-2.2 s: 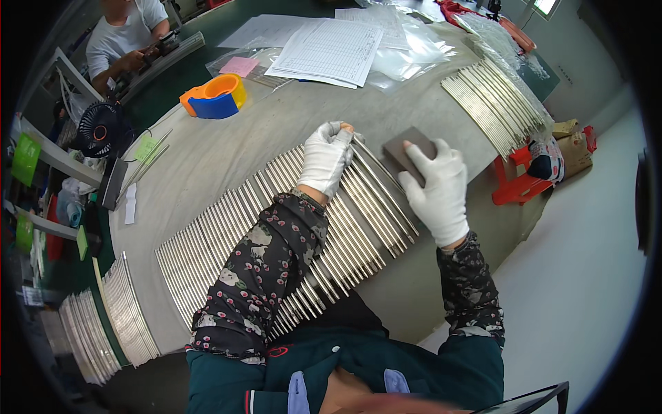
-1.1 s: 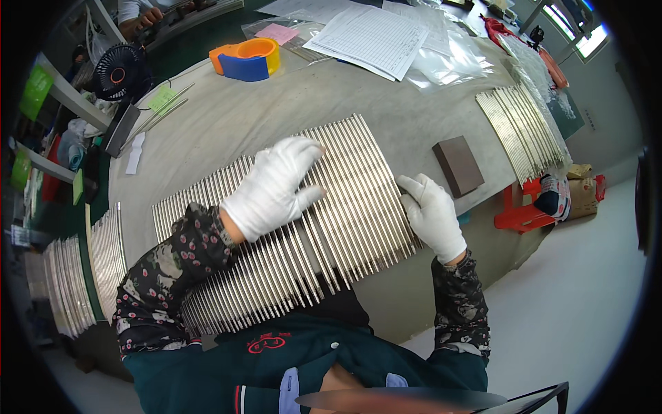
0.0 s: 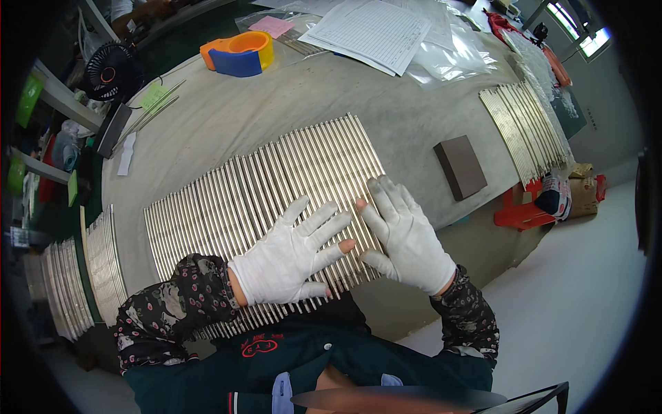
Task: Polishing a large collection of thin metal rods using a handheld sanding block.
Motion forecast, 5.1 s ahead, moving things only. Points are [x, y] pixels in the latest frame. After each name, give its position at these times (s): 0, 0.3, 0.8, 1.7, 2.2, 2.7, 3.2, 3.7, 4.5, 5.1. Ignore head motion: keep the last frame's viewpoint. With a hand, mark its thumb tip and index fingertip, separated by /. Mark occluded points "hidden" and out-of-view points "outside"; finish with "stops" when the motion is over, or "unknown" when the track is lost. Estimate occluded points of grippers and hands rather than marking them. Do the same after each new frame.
dark brown sanding block: [460, 167] [460, 167] [460, 167] [460, 167] [434, 158] [435, 157] [443, 165] [455, 178] [434, 258] [462, 247]
large batch of thin metal rods: [259, 233] [261, 233] [266, 226] [266, 226] [266, 226] [266, 226] [266, 226] [266, 226] [270, 226] [272, 226]
thin metal rod: [382, 178] [384, 181] [388, 185] [389, 179] [395, 183] [393, 183] [395, 178] [393, 180] [391, 184] [390, 186]
left hand: [326, 296]/[361, 240] [319, 293]/[358, 239] [357, 129]/[352, 113] [364, 113]/[359, 106] [370, 118]/[365, 111] [365, 115]/[360, 108] stops
right hand: [364, 254]/[364, 201] [375, 264]/[384, 207] [407, 263]/[405, 225] [440, 208]/[467, 169] [420, 174]/[436, 141] [396, 180]/[409, 142] [412, 183]/[428, 146] [437, 191]/[455, 161] [409, 279]/[432, 245] [446, 255]/[470, 229]

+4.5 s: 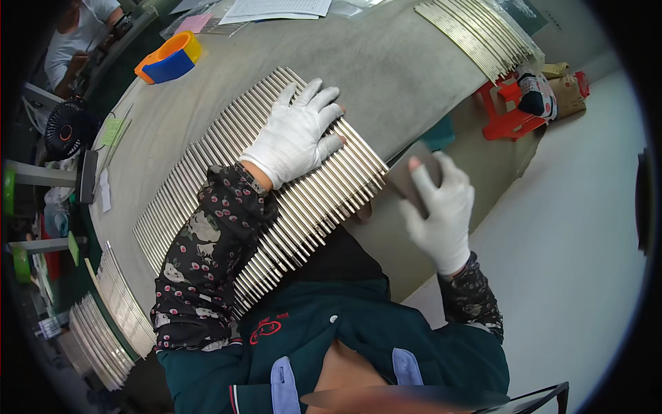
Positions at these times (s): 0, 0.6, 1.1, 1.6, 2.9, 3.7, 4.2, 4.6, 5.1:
dark brown sanding block: [416, 176] [444, 157] [425, 175] [396, 178] [371, 211] [430, 183] [333, 242] [400, 149] [416, 78]
large batch of thin metal rods: [241, 196] [245, 196] [247, 196] [242, 198] [239, 199] [237, 217] [239, 219] [235, 229] [223, 231]
right hand: [402, 207]/[411, 165] [433, 173]/[446, 138] [413, 198]/[425, 158] [389, 205]/[396, 160] [388, 211]/[395, 173] [427, 200]/[434, 163] [346, 264]/[328, 232] [394, 171]/[395, 130] [408, 90]/[418, 64]

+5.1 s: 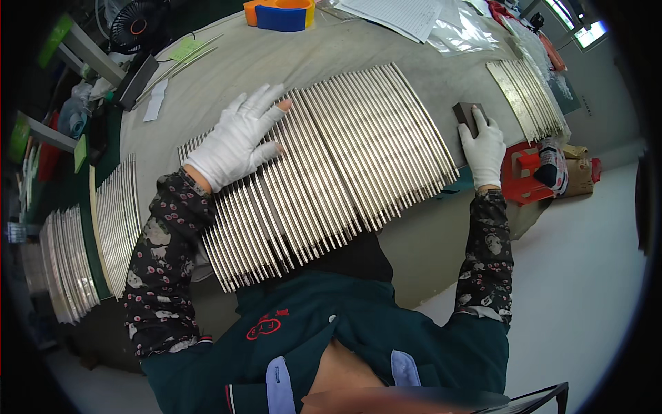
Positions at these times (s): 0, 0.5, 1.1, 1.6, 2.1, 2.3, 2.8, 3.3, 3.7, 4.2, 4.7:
dark brown sanding block: [471, 119] [471, 117] [465, 117] [441, 191] [412, 188] [412, 190] [414, 186] [405, 168] [369, 183] [378, 183] [395, 173]
thin metal rod: hidden hidden hidden [348, 149] [347, 148] [347, 146] [344, 127] [336, 125] stops
right hand: [461, 126]/[474, 109] [461, 123]/[475, 107] [456, 123]/[469, 105] [408, 221]/[450, 171] [384, 219]/[422, 172] [382, 220]/[421, 173] [384, 213]/[423, 169] [388, 191]/[404, 152] [366, 204]/[376, 166] [364, 209]/[371, 172] [382, 196]/[396, 158]

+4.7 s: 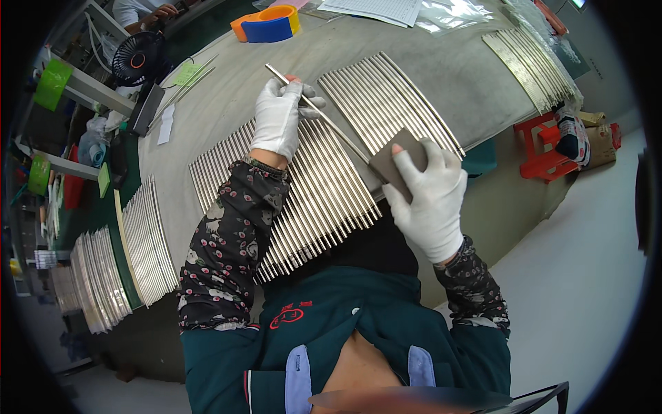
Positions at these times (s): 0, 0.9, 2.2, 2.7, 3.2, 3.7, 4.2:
dark brown sanding block: [400, 164] [401, 171] [348, 118] [341, 119] [368, 109] [384, 88] [387, 95]
right hand: [391, 189]/[398, 149] [391, 197]/[397, 160] [348, 145]/[348, 100] [332, 157]/[328, 114] [359, 140]/[366, 94] [372, 106]/[384, 69] [372, 117]/[378, 80]

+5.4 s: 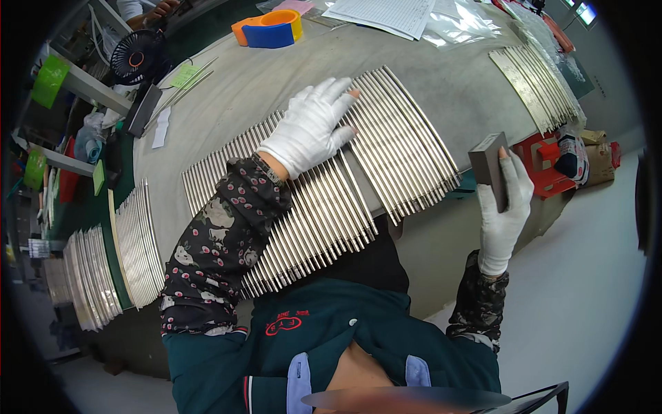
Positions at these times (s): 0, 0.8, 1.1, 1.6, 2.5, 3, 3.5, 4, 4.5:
dark brown sanding block: [491, 171] [430, 189] [428, 188] [429, 191] [425, 191] [447, 149] [446, 163] [482, 104] [473, 113]
thin metal rod: hidden hidden [365, 155] [369, 150] [368, 134] [364, 140] [363, 153] hidden hidden
left hand: [353, 130]/[354, 91] [341, 109]/[325, 83] [339, 106]/[324, 84] [336, 92]/[328, 85] [336, 74]/[331, 63] [335, 75]/[328, 75] [328, 93]/[306, 75] [350, 263]/[372, 201] [292, 294]/[297, 239]
right hand: [477, 185]/[504, 152] [416, 222]/[430, 175] [416, 223]/[430, 169] [410, 220]/[427, 177] [406, 217]/[426, 176] [431, 164]/[449, 130] [431, 182]/[447, 145] [474, 109]/[490, 93] [431, 356]/[446, 313]

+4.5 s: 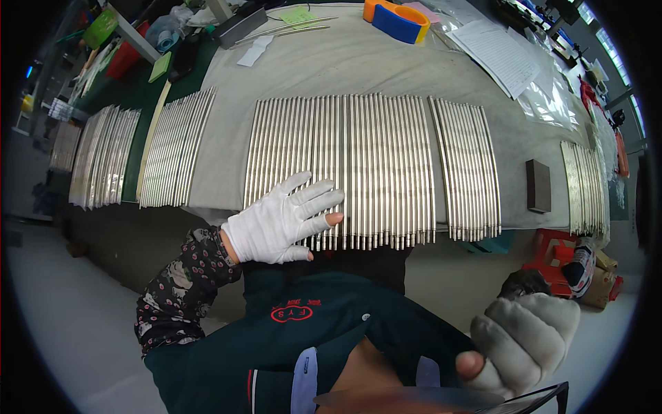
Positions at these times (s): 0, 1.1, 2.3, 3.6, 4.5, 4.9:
large batch of thin metal rods: [341, 171] [332, 177] [351, 194] [336, 149] [303, 159] [309, 158]
left hand: [316, 263]/[347, 215] [325, 133]/[318, 101] [379, 246]/[404, 254] [357, 101]/[344, 96] [293, 174]/[286, 129] [319, 176]/[338, 122]
right hand: [467, 359]/[493, 325] [331, 139]/[349, 97] [370, 279]/[357, 273] [312, 189]/[322, 175] [411, 207]/[416, 203] [503, 186]/[513, 185]

